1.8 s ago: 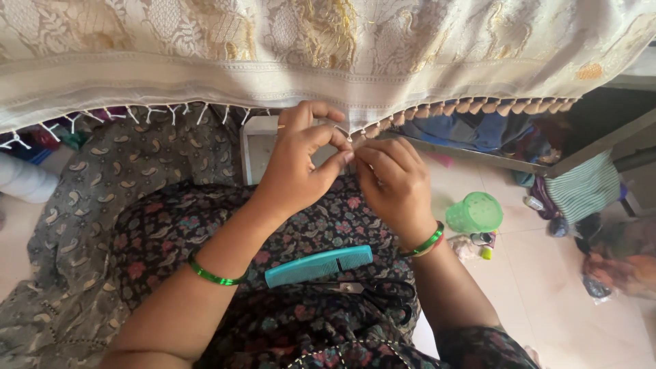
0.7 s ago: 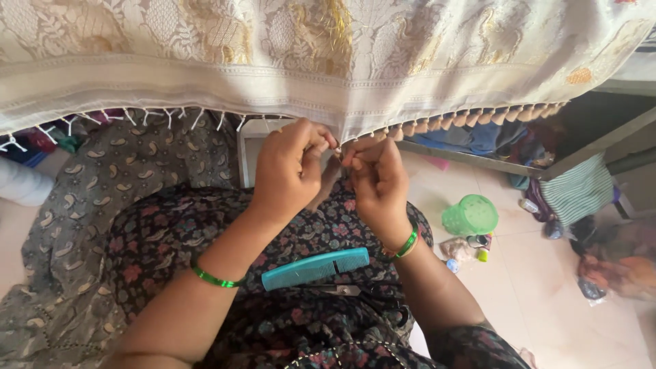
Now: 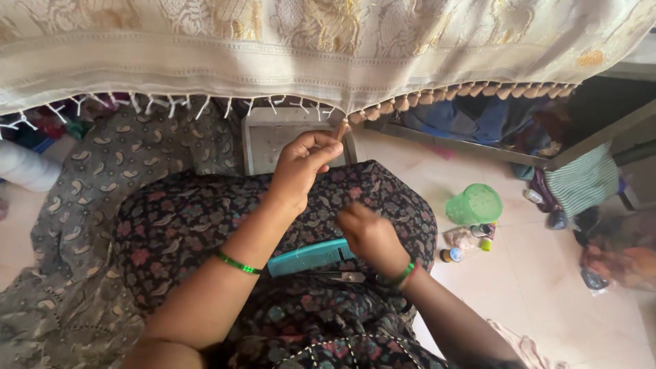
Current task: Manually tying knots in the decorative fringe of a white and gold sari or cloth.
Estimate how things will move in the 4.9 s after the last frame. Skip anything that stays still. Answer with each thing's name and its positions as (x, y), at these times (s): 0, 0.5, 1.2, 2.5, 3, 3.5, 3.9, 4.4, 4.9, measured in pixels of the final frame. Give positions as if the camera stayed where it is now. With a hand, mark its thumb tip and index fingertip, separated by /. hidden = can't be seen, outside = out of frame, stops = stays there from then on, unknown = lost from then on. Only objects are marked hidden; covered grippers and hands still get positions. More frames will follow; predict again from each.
black-handled scissors: (357, 278) (362, 286) (413, 221) (436, 189) (424, 168) (407, 145) (405, 154) (392, 259) (364, 283)
beige thread bundle: (338, 135) (342, 128) (320, 167) (319, 151) (329, 152) (331, 148) (336, 136) (332, 140) (355, 189)
white and gold fringed sari: (328, 49) (327, 49) (311, 52) (323, 46) (320, 44) (326, 36) (330, 31) stops
left hand: (338, 149)/(337, 147) (339, 142)/(334, 140) (321, 133)/(318, 135) (344, 110)/(340, 102) (337, 128)/(346, 131) (336, 132)/(344, 140) (335, 131)/(341, 135) (327, 135)/(334, 139) (362, 150)/(374, 160)
right hand: (345, 228)/(340, 221) (396, 312)/(384, 287) (427, 262)/(431, 261) (441, 229)/(455, 215) (432, 207)/(452, 182) (417, 192)/(436, 161) (414, 189)/(432, 169) (416, 282)/(410, 269) (342, 228)/(335, 201)

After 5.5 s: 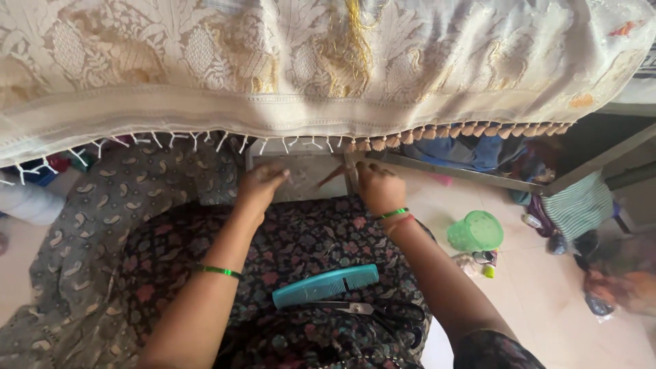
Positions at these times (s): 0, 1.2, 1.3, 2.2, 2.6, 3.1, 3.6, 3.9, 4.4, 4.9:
black-handled scissors: (371, 310) (371, 310) (371, 310) (371, 310) (371, 310) (371, 310) (371, 310) (375, 317) (464, 261) (470, 211)
beige thread bundle: (336, 174) (398, 178) (403, 184) (426, 204) (402, 228) (503, 245) (434, 272) stops
white and gold fringed sari: (336, 72) (336, 72) (336, 72) (336, 72) (330, 81) (343, 83) (341, 72) (334, 72) (344, 85) (338, 80)
left hand: (286, 172)/(280, 163) (302, 214)/(297, 215) (302, 213)/(290, 217) (311, 216)/(302, 211) (344, 135)/(353, 142) (376, 147)/(376, 143) (374, 152)/(372, 139) (377, 152)/(378, 133) (386, 158)/(385, 156) (383, 163)/(379, 163)
right hand: (360, 171)/(360, 168) (494, 141)/(489, 139) (498, 143)/(502, 136) (527, 164)/(523, 169) (441, 191)/(437, 188) (541, 219)/(535, 211) (405, 294)/(393, 283) (411, 348)/(404, 323) (486, 297)/(470, 280) (484, 248)/(495, 232)

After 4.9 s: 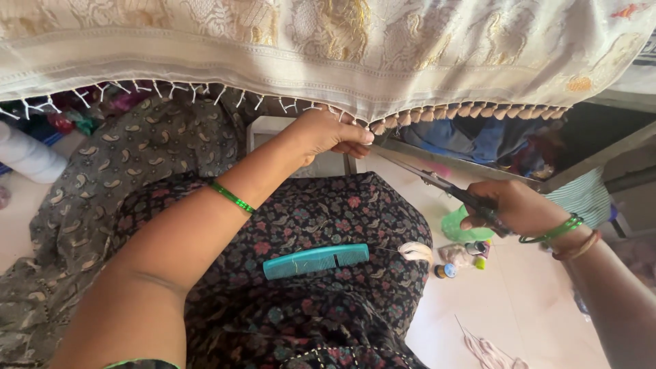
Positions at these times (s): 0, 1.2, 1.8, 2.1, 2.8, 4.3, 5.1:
teal plastic comb: (316, 260) (316, 260) (316, 260) (316, 260) (316, 260) (316, 260) (302, 249)
black-handled scissors: (451, 190) (363, 253) stops
beige thread bundle: (415, 251) hidden (375, 216) (367, 144) (350, 163) (323, 166) (405, 157)
white and gold fringed sari: (330, 53) (329, 30) stops
left hand: (368, 136)/(365, 138) (267, 157)/(275, 158) (384, 189)/(381, 188) (304, 170)/(305, 170) (333, 180)/(339, 180) (323, 180)/(327, 174) (414, 156)/(409, 160)
right hand: (463, 227)/(475, 213) (386, 240)/(379, 230) (377, 161)/(389, 158) (474, 83)/(467, 84) (376, 116)/(376, 118) (326, 164)/(328, 159) (338, 246)/(341, 223)

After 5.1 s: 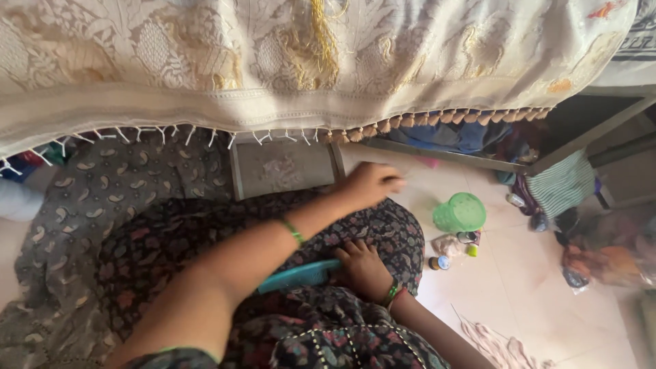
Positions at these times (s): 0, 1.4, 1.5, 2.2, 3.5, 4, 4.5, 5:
teal plastic comb: (299, 275) (390, 232) (430, 226) (434, 215) (329, 276) stops
beige thread bundle: (395, 180) (389, 243) (389, 242) (323, 220) (398, 175) (328, 209) (462, 236) (400, 246)
white and gold fringed sari: (313, 67) (313, 67) (313, 67) (313, 67) (313, 67) (307, 70) (310, 64) (302, 58)
left hand: (403, 183)/(398, 186) (364, 253)/(363, 255) (360, 251)/(360, 255) (300, 194)/(300, 194) (308, 186)/(302, 162) (314, 124)/(334, 138) (348, 151)/(346, 133) (350, 149)/(347, 125)
right hand: (334, 277)/(335, 253) (411, 263)/(417, 262) (432, 252)/(432, 257) (436, 244)/(435, 246) (450, 141)/(448, 137) (374, 178)/(368, 175) (484, 212)/(477, 201) (369, 272)/(365, 261)

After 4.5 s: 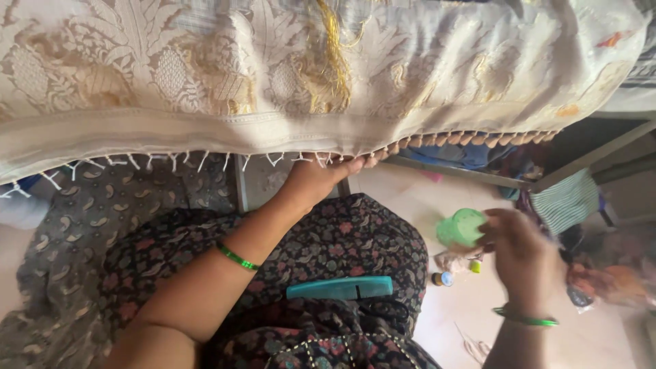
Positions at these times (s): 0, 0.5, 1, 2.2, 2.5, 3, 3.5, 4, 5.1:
black-handled scissors: hidden hidden (372, 309) (444, 216) (439, 216) (379, 289) (369, 303) stops
beige thread bundle: (474, 249) (411, 258) (411, 258) (411, 258) (411, 258) (411, 258) (379, 235) (349, 214) (342, 200)
white and gold fringed sari: (323, 80) (316, 74) (332, 82) (324, 103) (324, 105) (325, 71) (313, 70) (313, 70) (307, 96)
left hand: (360, 164)/(357, 146) (361, 162)/(358, 138) (365, 151)/(365, 138) (357, 166)/(355, 171) (355, 167)/(352, 174) (359, 157)/(355, 135) (342, 195)/(340, 197) (325, 235)/(322, 238) (320, 170)/(320, 171)
right hand: (493, 224)/(486, 213) (377, 283)/(373, 271) (405, 337)/(403, 313) (461, 243)/(469, 234) (456, 245)/(460, 231) (386, 280)/(379, 276) (378, 235)/(375, 232) (400, 177)/(396, 180) (348, 191)/(347, 183)

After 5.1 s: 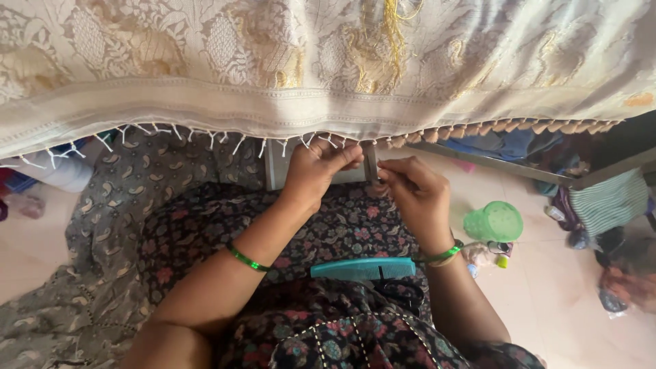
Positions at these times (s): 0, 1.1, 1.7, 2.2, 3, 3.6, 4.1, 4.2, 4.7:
beige thread bundle: (377, 182) (369, 168) (368, 171) (369, 171) (372, 169) (368, 166) (365, 164) (364, 163) (373, 179)
left hand: (355, 150)/(354, 151) (361, 167)/(365, 166) (363, 168)/(368, 165) (363, 169)/(370, 167) (365, 170)/(368, 168) (364, 172)/(361, 169) (363, 171)/(357, 173) (363, 166)/(360, 168) (379, 148)/(393, 160)
right hand: (384, 174)/(384, 165) (392, 165)/(378, 153) (391, 163)/(378, 154) (394, 162)/(382, 152) (386, 166)/(378, 157) (385, 170)/(375, 159) (373, 176)/(365, 160) (380, 171)/(373, 159) (402, 159)/(404, 153)

